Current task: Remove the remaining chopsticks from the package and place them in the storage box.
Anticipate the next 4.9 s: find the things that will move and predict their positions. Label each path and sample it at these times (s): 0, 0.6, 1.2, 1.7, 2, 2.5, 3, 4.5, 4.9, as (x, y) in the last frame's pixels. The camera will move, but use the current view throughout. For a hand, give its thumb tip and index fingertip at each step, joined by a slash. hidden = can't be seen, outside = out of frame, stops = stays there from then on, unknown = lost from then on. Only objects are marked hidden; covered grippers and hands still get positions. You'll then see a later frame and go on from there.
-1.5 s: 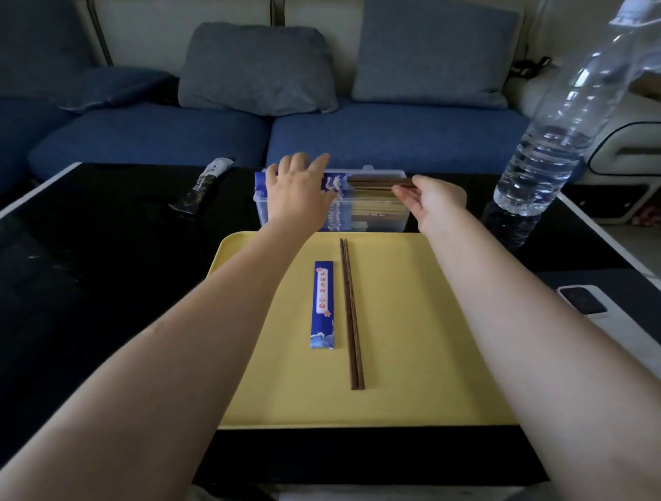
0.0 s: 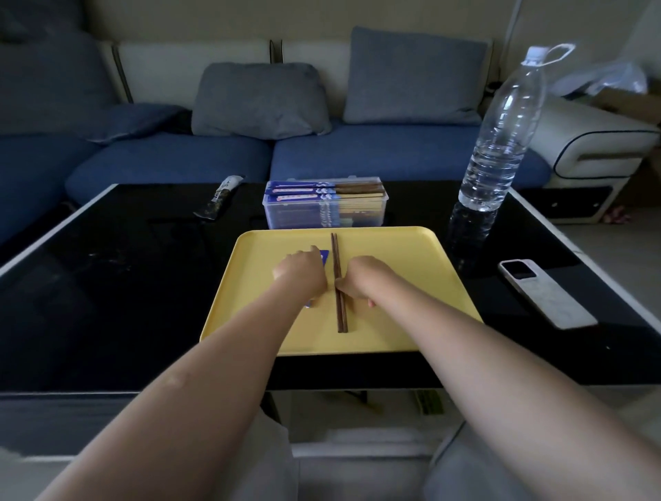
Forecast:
blue paper chopstick sleeve: (318, 275) (310, 260) (359, 285) (360, 296) (363, 295) (346, 253) (300, 269) (303, 275) (296, 273)
dark brown wooden chopstick: (341, 282) (348, 277) (370, 238) (380, 229) (386, 224) (402, 212) (411, 187) (317, 246) (309, 245)
dark brown wooden chopstick: (337, 282) (343, 282) (349, 285) (349, 285) (349, 285) (349, 285) (349, 285) (350, 279) (358, 264)
left hand: (313, 282)/(309, 258) (313, 262)/(307, 271) (334, 284)/(367, 267) (357, 288)/(373, 282) (352, 294)/(374, 286) (363, 248)/(361, 253) (327, 264)/(315, 272) (326, 249)/(313, 266) (317, 246)/(307, 263)
right hand: (341, 279)/(357, 287) (343, 276)/(352, 278) (366, 235)/(354, 242) (386, 229)/(372, 234) (390, 228)/(379, 231) (406, 214)/(394, 215) (411, 176)/(405, 193) (355, 292)/(362, 287) (361, 272)/(348, 274)

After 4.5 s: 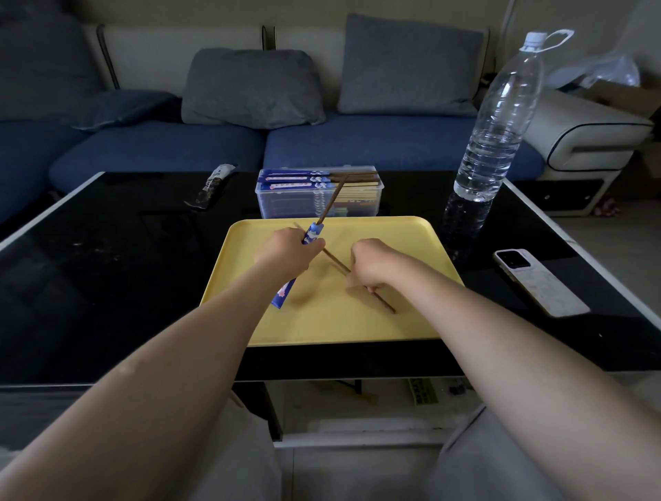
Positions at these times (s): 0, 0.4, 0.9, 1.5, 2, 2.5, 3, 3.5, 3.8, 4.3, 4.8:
blue paper chopstick sleeve: (296, 264) (290, 263) (279, 252) (303, 244) (315, 240) (298, 175) stops
dark brown wooden chopstick: (311, 236) (303, 235) (305, 235) (321, 236) (331, 229) (328, 171) (325, 172) hidden hidden hidden hidden
dark brown wooden chopstick: (345, 269) (353, 252) (394, 190) (361, 214) (340, 227) (326, 171) (324, 170) hidden hidden hidden hidden
clear plastic storage box lid: (320, 168) (320, 168) (320, 168) (320, 168) (320, 168) (320, 168) (320, 168) (320, 168) (319, 166) (317, 155) (319, 153)
left hand: (320, 238)/(307, 255) (311, 235)/(300, 252) (308, 243)/(299, 251) (330, 244)/(321, 247) (339, 241)/(327, 249) (313, 181)/(294, 158) (287, 174)/(274, 166) (291, 176)/(270, 168) (254, 158)/(257, 167) (259, 148)/(278, 166) (240, 130)/(269, 148)
right hand: (349, 282)/(356, 276) (356, 262)/(343, 264) (409, 178)/(390, 188) (371, 200)/(378, 193) (362, 202)/(403, 167) (387, 158)/(382, 160) (381, 158)/(379, 163) (357, 168)/(374, 164) (382, 148)/(377, 168) (371, 144)/(358, 168) (393, 130)/(368, 151)

